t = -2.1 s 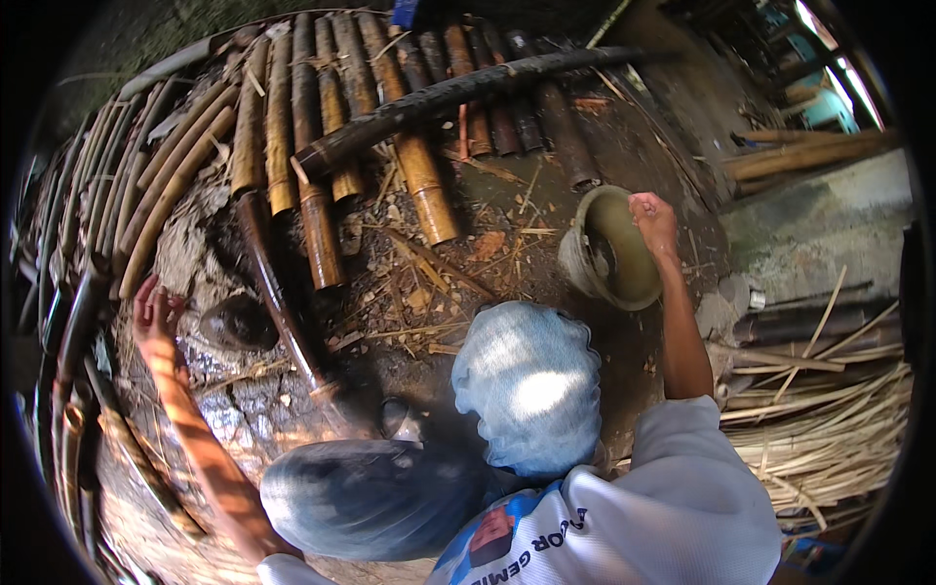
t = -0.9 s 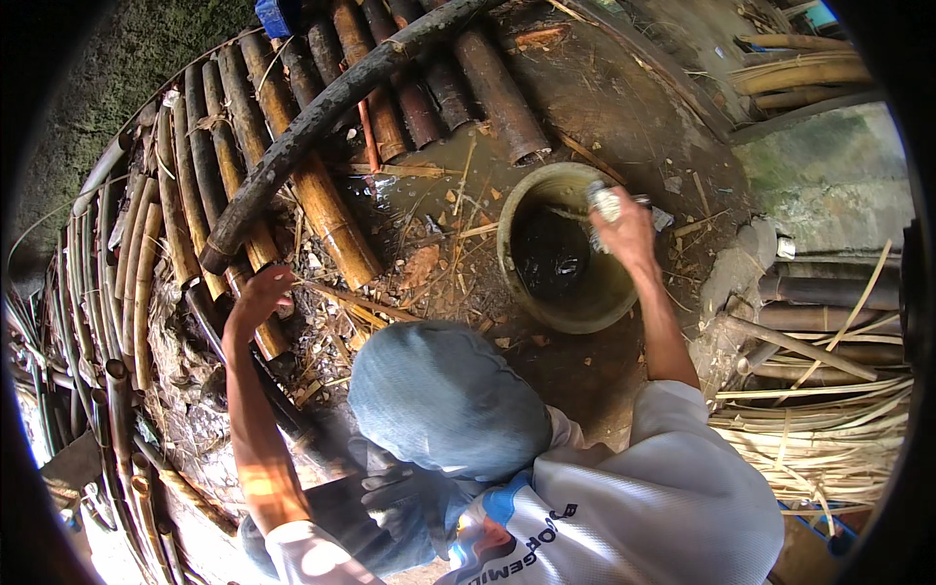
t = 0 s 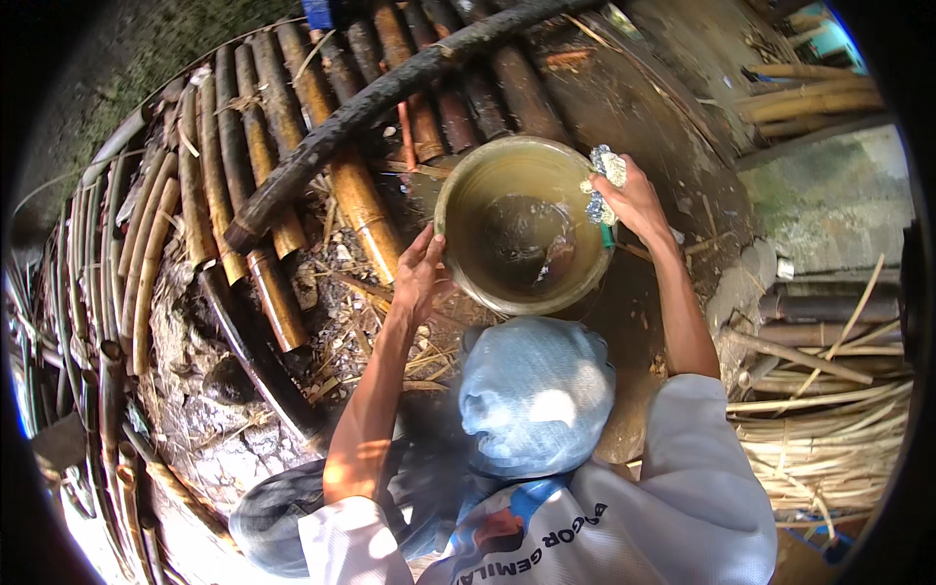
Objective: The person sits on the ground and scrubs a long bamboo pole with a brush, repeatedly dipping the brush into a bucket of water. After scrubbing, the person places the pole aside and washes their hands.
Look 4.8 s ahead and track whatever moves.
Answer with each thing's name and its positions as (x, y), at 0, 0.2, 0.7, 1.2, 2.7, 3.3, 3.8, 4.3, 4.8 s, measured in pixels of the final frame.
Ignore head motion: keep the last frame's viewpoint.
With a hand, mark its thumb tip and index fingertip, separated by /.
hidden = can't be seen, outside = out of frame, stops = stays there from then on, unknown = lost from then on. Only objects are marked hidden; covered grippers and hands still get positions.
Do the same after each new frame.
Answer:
olive-green plastic bucket: (524, 225) (480, 207) (413, 87) (566, 10) (402, 124) (457, 286) outside outside outside
pale mesh scrubbing pad: (604, 183) (557, 142) outside outside (538, 138) (492, 280) outside outside outside
left hand: (443, 238)/(440, 227) (405, 221)/(402, 210) (362, 159)/(379, 153) (501, 116)/(510, 116) (532, 410)/(496, 370) (551, 307)/(546, 297) outside outside outside
right hand: (595, 178)/(622, 157) (547, 135)/(562, 120) outside outside unknown

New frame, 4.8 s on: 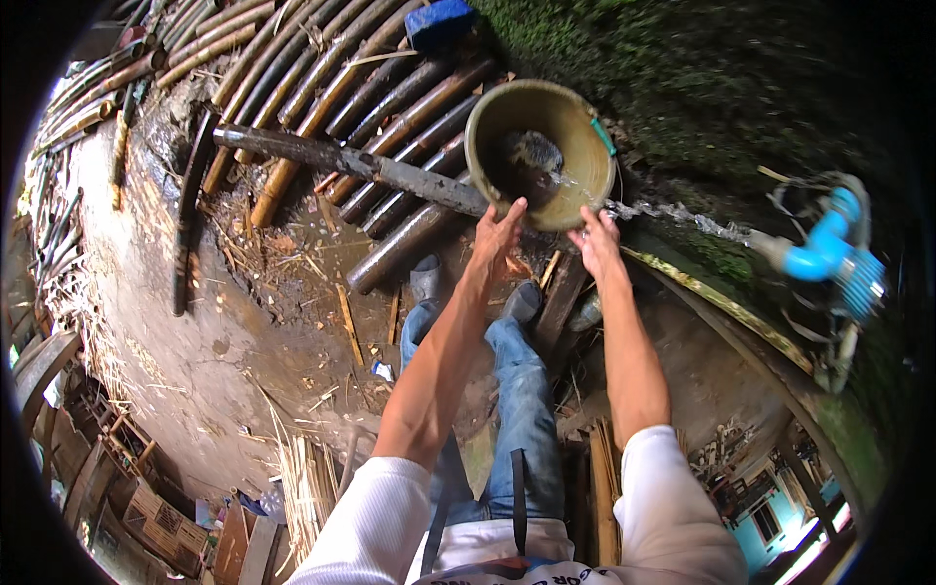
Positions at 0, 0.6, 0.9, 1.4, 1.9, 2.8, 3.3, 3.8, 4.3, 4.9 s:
olive-green plastic bucket: (540, 156) (521, 145) stops
left hand: (519, 203)/(513, 203) (442, 254)/(463, 257) (559, 113)/(610, 132) (561, 115)/(600, 136) (623, 159)/(614, 174) (570, 123)/(601, 129) (628, 157)/(627, 171) (634, 185)/(643, 217) (587, 121)/(608, 145) (612, 174)/(608, 175)
right hand: (580, 207)/(585, 204) (599, 184)/(602, 189) (591, 54)/(578, 48) (567, 74)/(562, 86) (573, 324)/(539, 307) (589, 154)/(584, 123) (622, 162)/(598, 152) (603, 97)/(567, 94) (592, 128)/(571, 130) (600, 315)/(581, 278)

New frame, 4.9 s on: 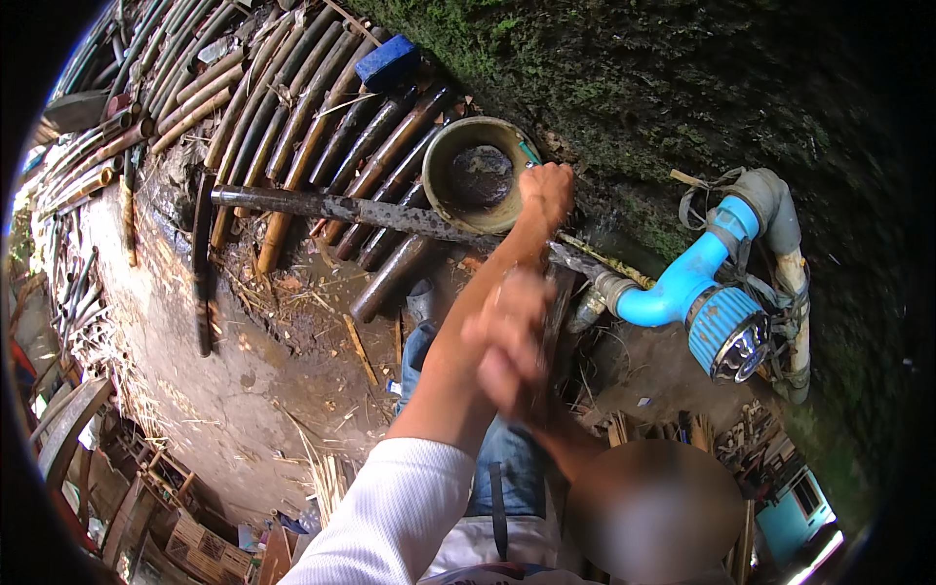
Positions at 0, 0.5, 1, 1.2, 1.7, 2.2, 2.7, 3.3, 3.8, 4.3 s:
left hand: (562, 189)/(561, 189) (565, 184)/(553, 182) (573, 248)/(541, 206) (561, 289)/(535, 254) (560, 254)/(539, 226) (590, 332)/(561, 294) (534, 145)/(549, 159) (547, 194)/(546, 190) (558, 227)/(537, 209) (551, 188)/(556, 185)
right hand: (487, 354)/(468, 325) (476, 364)/(460, 327) (535, 136)/(516, 136) (537, 132)/(522, 131) (517, 118)/(502, 121) (526, 118)/(508, 124) (468, 283)/(440, 272) (456, 327)/(435, 309) (543, 155)/(512, 160) (548, 193)/(538, 196)

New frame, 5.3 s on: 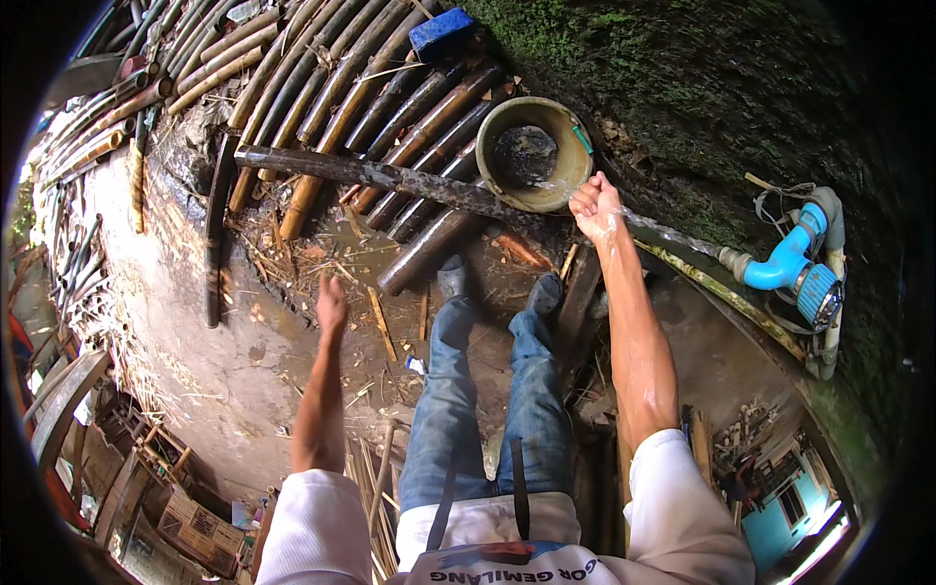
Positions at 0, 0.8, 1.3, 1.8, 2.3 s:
left hand: (340, 271)/(336, 271) (344, 400)/(351, 400) (343, 392)/(349, 389) (344, 385)/(350, 371) (346, 426)/(352, 418)
right hand: (603, 168)/(595, 177) (607, 248)/(609, 247) (712, 293)/(704, 286) (780, 249)/(802, 232) (799, 263)/(805, 223)

